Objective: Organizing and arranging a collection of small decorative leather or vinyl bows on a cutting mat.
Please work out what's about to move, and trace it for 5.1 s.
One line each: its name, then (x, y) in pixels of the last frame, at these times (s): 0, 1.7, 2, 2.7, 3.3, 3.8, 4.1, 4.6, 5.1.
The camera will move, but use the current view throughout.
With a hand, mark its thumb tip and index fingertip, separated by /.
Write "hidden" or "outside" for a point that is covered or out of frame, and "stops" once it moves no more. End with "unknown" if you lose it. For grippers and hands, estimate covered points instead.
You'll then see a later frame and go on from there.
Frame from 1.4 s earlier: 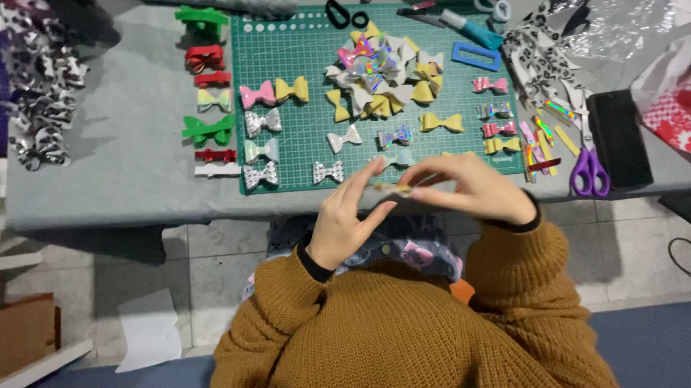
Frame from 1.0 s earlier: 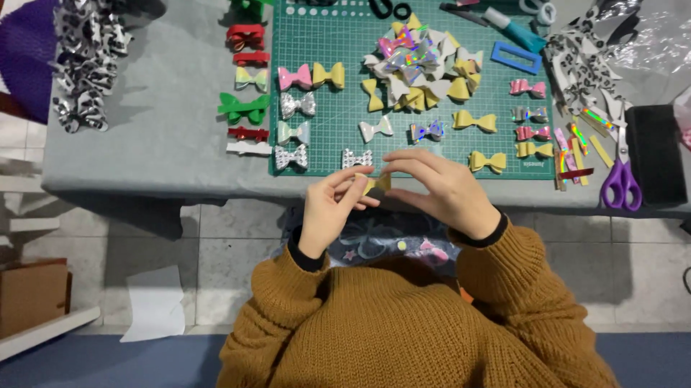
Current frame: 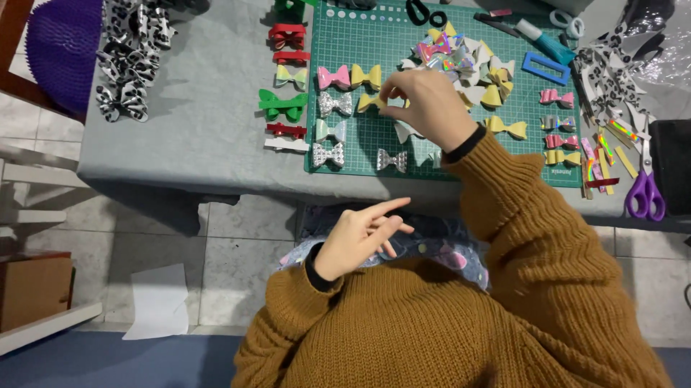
yellow bow: (366, 77) (366, 77) (366, 77) (366, 77) (366, 77) (366, 77) (366, 77) (366, 77) (362, 63)
left hand: (398, 220)/(406, 198) (493, 357)/(505, 345) (439, 238)/(453, 232) unknown

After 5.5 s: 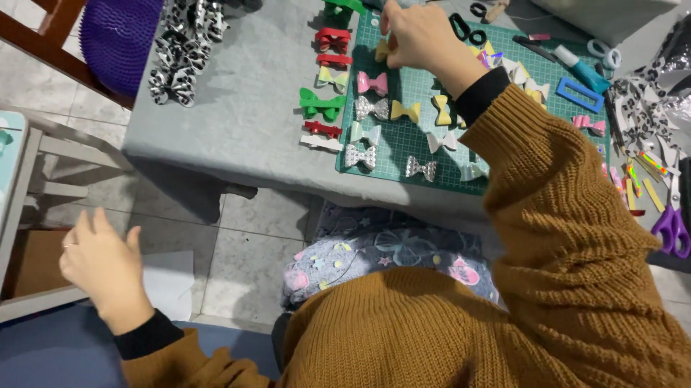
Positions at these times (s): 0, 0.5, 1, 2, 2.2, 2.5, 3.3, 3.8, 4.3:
yellow bow: (405, 111) (405, 111) (411, 108) (386, 50) stops
yellow bow: (388, 51) (371, 61) (382, 68) stops
holographic silver bow: (498, 83) (498, 83) (498, 83) (498, 83) (498, 83) (507, 91) (609, 137) (633, 175) (535, 159)
left hand: (137, 235)/(102, 222) (168, 222)/(141, 206) (247, 206)/(233, 207) (289, 225)/(285, 221) (325, 219)/(319, 217) (397, 220)/(390, 214) (441, 225)/(441, 219) (432, 271)/(436, 264) (433, 269)/(436, 263)
right hand: (393, 58)/(387, 26) (382, 64)/(377, 33) (421, 114)/(422, 94) unknown

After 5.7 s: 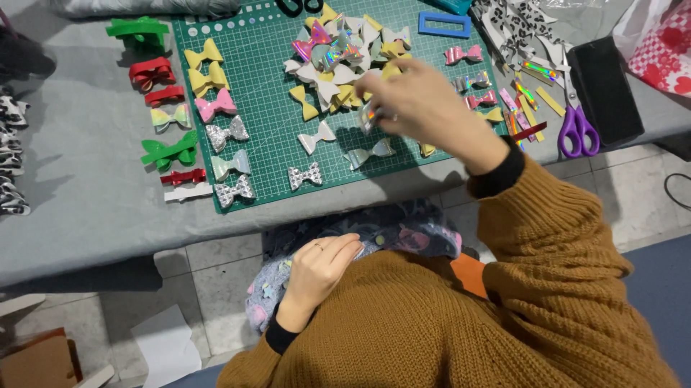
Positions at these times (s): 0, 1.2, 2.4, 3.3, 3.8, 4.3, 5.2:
holographic silver looped bow: (374, 116) (435, 51) (430, 52) (428, 60) (431, 51) (432, 50) hidden
holographic silver bow: (376, 112) (437, 47) (432, 48) (430, 56) (433, 46) (435, 45) hidden
left hand: (357, 251)/(356, 243) (354, 250)/(353, 242) (351, 250)/(350, 242) (350, 250)/(350, 242) (349, 251)/(349, 243) (347, 251)/(349, 243) (333, 248)/(335, 242)
right hand: (383, 117)/(365, 92) (443, 46)/(443, 21) (436, 45)/(436, 20) (427, 69)/(432, 41) (436, 41)/(442, 19) (438, 46)/(444, 19) (350, 54)/(346, 26)

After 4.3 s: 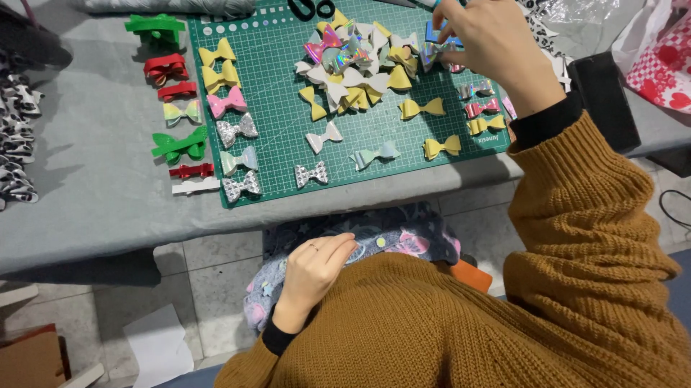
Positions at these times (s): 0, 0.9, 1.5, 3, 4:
holographic silver bow: (351, 52) (342, 51) (408, 43) (476, 82) (476, 82)
left hand: (349, 250)/(350, 242) (334, 248)/(337, 241) (335, 250)/(341, 241) (359, 252)/(356, 241) (349, 220)/(343, 203)
right hand: (442, 53)/(448, 26) (357, 57)/(354, 30) (402, 50)/(409, 26) (502, 77)/(518, 48) (412, 89)/(406, 81)

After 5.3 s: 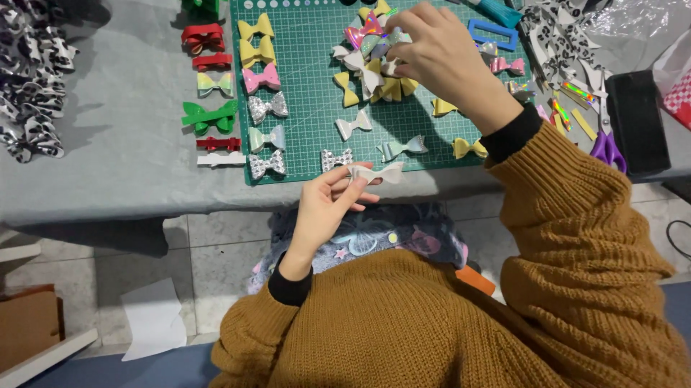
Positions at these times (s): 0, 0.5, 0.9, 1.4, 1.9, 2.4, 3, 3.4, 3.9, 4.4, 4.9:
white bow: (377, 174) (382, 175) (394, 183) (419, 190) (458, 151) (455, 127) stops
left hand: (363, 180)/(371, 163) (366, 180)/(373, 161) (380, 188)/(383, 171) (406, 190)/(410, 177) (410, 196)/(411, 171) (402, 220)/(405, 197) (397, 220)/(398, 198) (396, 219)/(399, 198) (393, 222)/(394, 203) (381, 216)/(383, 202) (362, 182)/(363, 164)
right hand: (399, 70)/(396, 56) (498, 88)/(501, 78) (524, 265)/(505, 233) (450, 206)/(457, 181) (481, 168)/(492, 146) (480, 135)/(486, 119) (462, 126)/(466, 115) (466, 125)/(471, 120) (467, 105)/(474, 98) (363, 91)/(370, 75) (407, 58)/(408, 54)

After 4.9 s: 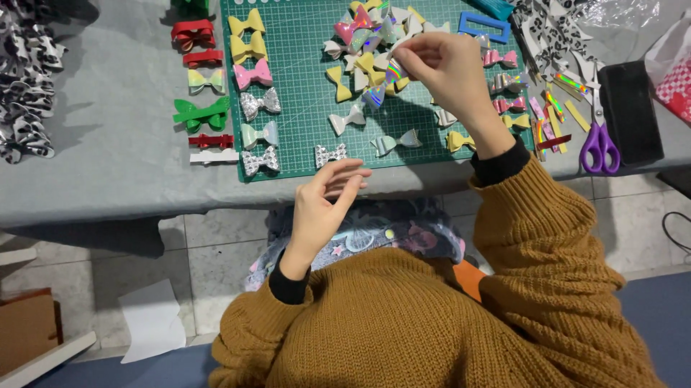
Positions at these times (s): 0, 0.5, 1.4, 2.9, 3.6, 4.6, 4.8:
holographic silver bow: (385, 83) (386, 190) (408, 206) (451, 84) stops
pale mint iridescent bow: (396, 142) (396, 142) (396, 142) (396, 142) (395, 145) (518, 152) (511, 153)
left hand: (357, 178)/(358, 159) (379, 203)/(388, 191) (400, 213)/(409, 209) (383, 220)/(392, 206) (380, 223)/(390, 205) (389, 229)/(393, 218) (390, 230)/(395, 218)
right hand: (400, 51)/(401, 48) (409, 176)/(407, 163) (436, 209)/(436, 195) (464, 87)/(471, 76) (414, 151)/(412, 126) (540, 161)/(556, 142) (529, 161)/(545, 141)

